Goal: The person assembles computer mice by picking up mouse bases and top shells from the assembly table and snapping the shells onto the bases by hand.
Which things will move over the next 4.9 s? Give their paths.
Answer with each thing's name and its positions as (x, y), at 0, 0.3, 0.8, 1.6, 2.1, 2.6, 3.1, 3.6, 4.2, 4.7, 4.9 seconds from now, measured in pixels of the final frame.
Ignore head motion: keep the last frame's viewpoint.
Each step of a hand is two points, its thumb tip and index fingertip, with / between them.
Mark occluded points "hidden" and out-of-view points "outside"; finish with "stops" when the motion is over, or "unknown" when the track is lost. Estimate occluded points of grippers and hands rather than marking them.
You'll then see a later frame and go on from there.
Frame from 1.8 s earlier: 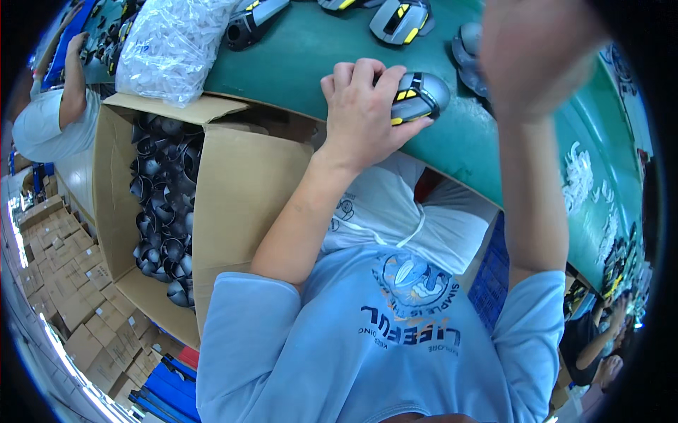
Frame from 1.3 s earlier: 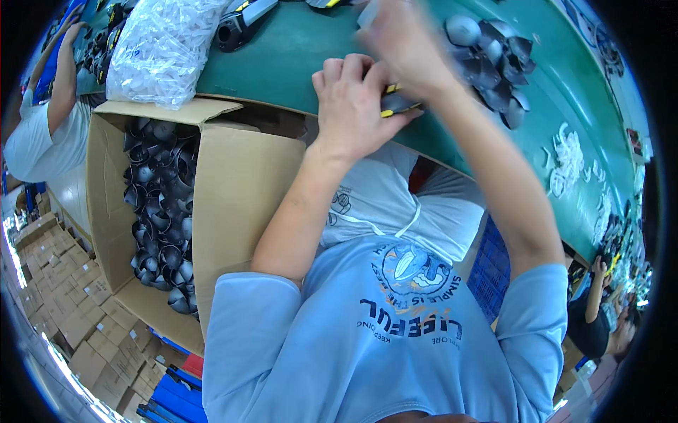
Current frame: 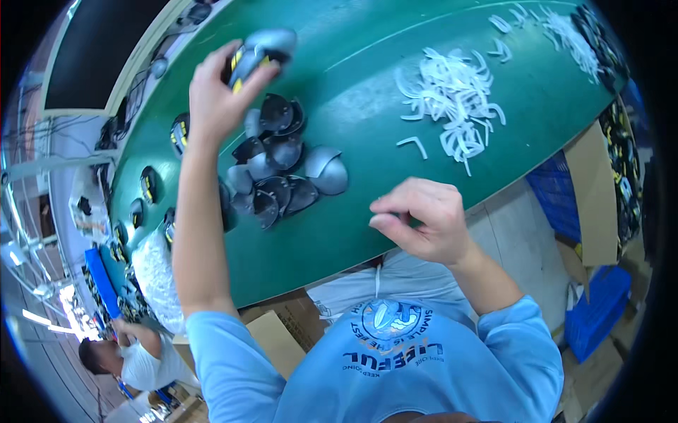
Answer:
black and yellow mouse with grey shell: (254, 59) (263, 48) stops
black and yellow mouse base: hidden hidden (164, 122) (330, 223) (353, 199) (351, 223) (348, 218) (353, 219) (352, 225) (341, 213) (343, 212)
curved white plastic strip: (414, 142) (414, 142) (393, 170) (356, 217) (367, 189) hidden hidden hidden hidden hidden hidden
left hand: (273, 70)/(242, 49) (215, 44)/(182, 56) (171, 117)/(171, 123) (353, 237)/(313, 210) (376, 221)/(335, 186) (372, 239)/(340, 204) (368, 234)/(338, 202) (374, 229)/(333, 194) (367, 234)/(338, 198) (361, 223)/(327, 191) (362, 220)/(326, 192)
right hand: (373, 222)/(379, 210) (435, 162)/(439, 138) (417, 172)/(406, 158) (363, 218)/(347, 199) (374, 181)/(367, 170) (365, 207)/(345, 207) (366, 220)/(341, 203) (374, 221)/(349, 207) (390, 230)/(356, 216) (473, 108)/(471, 98) (378, 151)/(368, 138)

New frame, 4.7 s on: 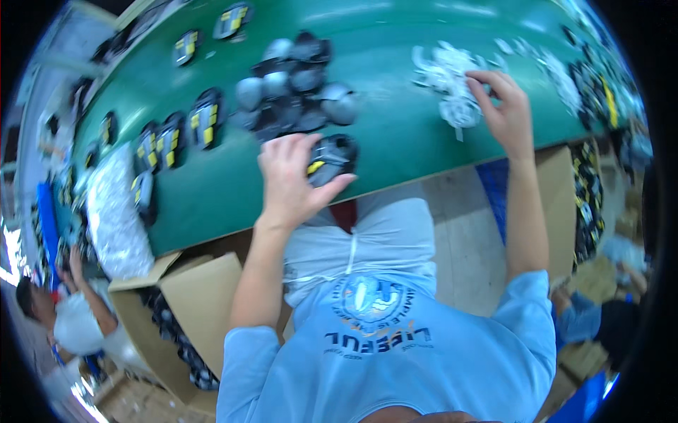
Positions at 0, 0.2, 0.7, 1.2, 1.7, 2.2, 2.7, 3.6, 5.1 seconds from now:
black and yellow mouse base: (326, 162) (329, 160) (328, 169) (324, 153) (323, 168) (327, 176) (329, 173) (335, 180) (338, 181)
grey mouse top shell: (336, 95) (336, 95) (375, 77) (324, 178) (338, 155) (343, 169) (344, 163) (363, 174) (355, 168)
left hand: (344, 176)/(317, 136) (346, 173)/(317, 135) (344, 183)/(317, 145) (318, 166)/(321, 170) (345, 186)/(309, 142) (335, 195)/(321, 150) (334, 195)/(320, 149) (362, 196)/(330, 155) (355, 187)/(341, 159)
right hand: (469, 84)/(468, 76) (380, 102)/(373, 88) (400, 81)/(386, 63) (364, 158)/(358, 116) (358, 147)/(353, 128) (353, 183)/(335, 151) (367, 182)/(345, 148) (372, 134)/(351, 143) (371, 175)/(360, 171)

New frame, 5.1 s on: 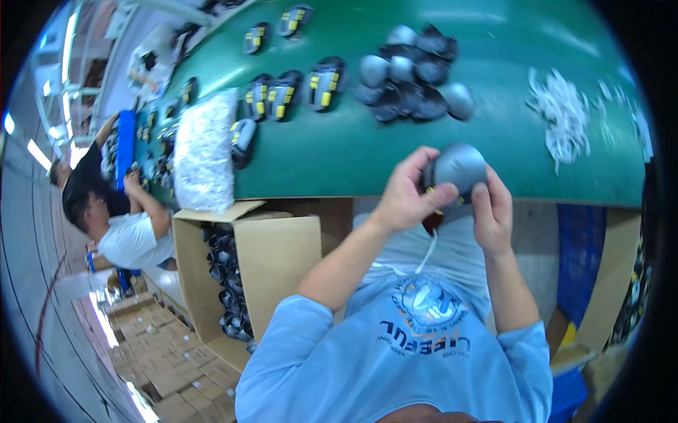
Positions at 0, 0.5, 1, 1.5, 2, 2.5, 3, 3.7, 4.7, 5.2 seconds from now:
black and yellow mouse base: (440, 178) (450, 174) (452, 169) (456, 177) (423, 174) (428, 176) (455, 168) (450, 161) (456, 164) (452, 157)
grey mouse top shell: (461, 169) (471, 169) (473, 163) (476, 173) (453, 168) (456, 168) (476, 163) (478, 152) (482, 153) (481, 148)
left hand: (456, 187)/(446, 158) (461, 200)/(436, 166) (464, 199)/(436, 167) (464, 209)/(436, 179) (438, 201)/(426, 161) (447, 197)/(427, 164) (464, 198)/(436, 166) (454, 187)/(434, 140) (456, 186)/(440, 143) (453, 180)/(437, 139)
right hand: (471, 181)/(461, 175) (465, 208)/(469, 157) (463, 205)/(471, 156) (461, 214)/(473, 170) (474, 171)/(456, 149) (453, 195)/(452, 161) (464, 193)/(473, 159) (501, 117)/(490, 100) (480, 87)/outside (531, 96)/(457, 4)

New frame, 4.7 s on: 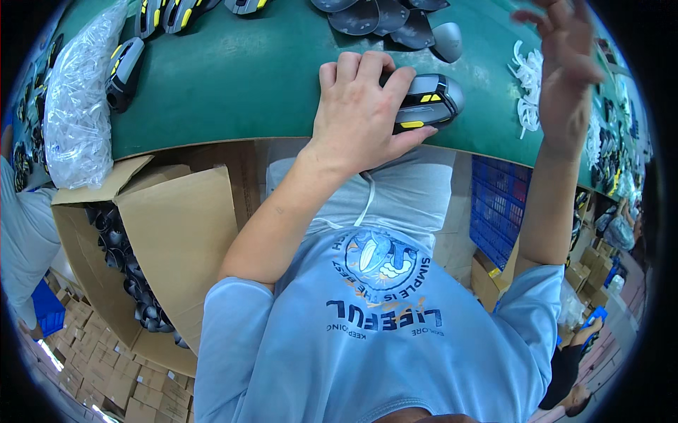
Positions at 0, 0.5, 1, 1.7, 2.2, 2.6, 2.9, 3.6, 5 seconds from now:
black and yellow mouse base: (417, 103) (420, 94) outside hidden hidden hidden hidden hidden hidden
black and yellow mouse base: (124, 73) (124, 73) (124, 73) (124, 73) (124, 73) (118, 69) (285, 86) (402, 96) (383, 98)
grey mouse top shell: (451, 98) (456, 93) outside hidden hidden hidden hidden hidden hidden
grey mouse top shell: (447, 41) (447, 41) (447, 41) (447, 41) (447, 41) (447, 41) (447, 41) (447, 41) (415, 103)
curved white plastic strip: hidden hidden hidden hidden hidden hidden hidden (469, 91) (486, 64)

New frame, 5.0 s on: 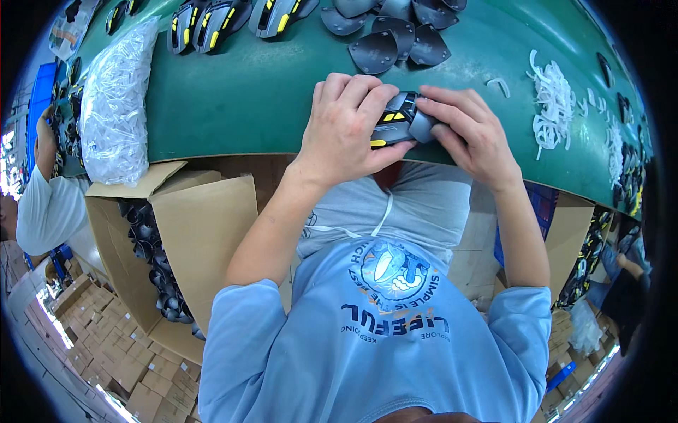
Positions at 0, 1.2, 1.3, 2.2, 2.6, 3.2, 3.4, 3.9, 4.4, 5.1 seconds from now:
black and yellow mouse base: (394, 119) (382, 118) (385, 120) (394, 106) (392, 119) (409, 124) (430, 116) (405, 94) (368, 93) (374, 104)
grey mouse top shell: (426, 123) (412, 115) (415, 118) (410, 100) (403, 104) (420, 103) (451, 104) (440, 90) (380, 77) (388, 92)
left hand: (402, 140)/(393, 92) (392, 141)/(389, 89) (390, 142)/(387, 90) (376, 113)/(368, 65) (396, 134)/(388, 100) (425, 141)/(410, 121) (439, 128)/(427, 117) (420, 87)/(415, 77) (343, 79)/(352, 64) (386, 109)/(373, 100)
right hand: (433, 133)/(430, 93) (413, 144)/(408, 94) (409, 147)/(404, 95) (464, 84)/(443, 80) (464, 53)/(412, 91) (491, 70)/(434, 85) (517, 83)/(464, 71) (472, 88)/(448, 64) (416, 112)/(417, 82) (404, 128)/(411, 87)

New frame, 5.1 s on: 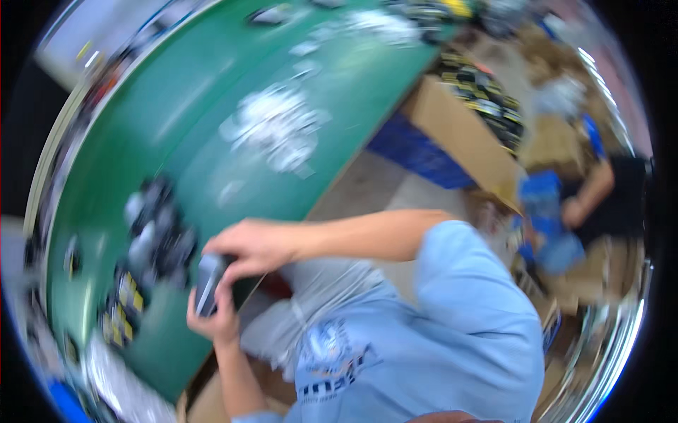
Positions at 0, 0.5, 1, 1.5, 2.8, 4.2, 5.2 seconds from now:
black and yellow mouse base: (210, 286) (237, 262) (239, 263) (238, 262) (89, 199) hidden hidden
black and yellow mouse base: (129, 291) (129, 291) (129, 291) (129, 291) (129, 291) (237, 280) (236, 269)
grey mouse top shell: (213, 265) (249, 241) (248, 242) (248, 240) (96, 184) hidden hidden
curved white plastic strip: (229, 191) (229, 191) (229, 191) (229, 191) (229, 191) (239, 184) (235, 263)
left hand: (219, 279)/(212, 279) (254, 264)/(217, 249) (257, 264)/(222, 251) (257, 263)/(218, 249) (94, 194)/(78, 198) (252, 283)/(218, 262) (255, 271)/(219, 255)
right hand: (231, 282)/(212, 255) (221, 225)/(209, 198) (138, 236)/(98, 197) unknown

